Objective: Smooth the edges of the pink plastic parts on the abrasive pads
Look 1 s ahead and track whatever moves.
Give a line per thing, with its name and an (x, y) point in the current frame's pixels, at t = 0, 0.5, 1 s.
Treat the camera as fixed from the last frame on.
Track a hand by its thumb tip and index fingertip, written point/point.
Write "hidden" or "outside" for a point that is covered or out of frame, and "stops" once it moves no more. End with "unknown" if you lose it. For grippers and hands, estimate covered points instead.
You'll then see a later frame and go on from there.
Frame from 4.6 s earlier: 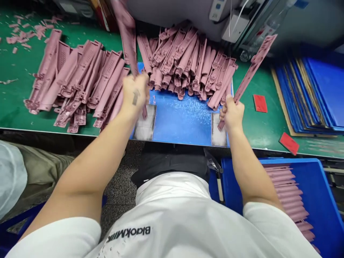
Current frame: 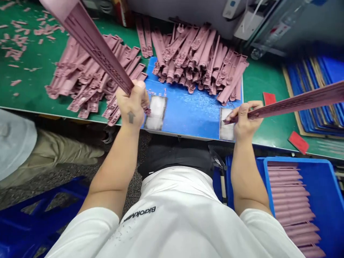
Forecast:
long pink plastic part: (97, 47) (182, 63) (179, 67)
long pink plastic part: (290, 105) (287, 86) (292, 85)
left hand: (143, 72)/(136, 93) (183, 95)/(166, 115) (178, 97)/(162, 115)
right hand: (250, 97)/(247, 106) (235, 109)/(230, 123) (251, 108)/(238, 122)

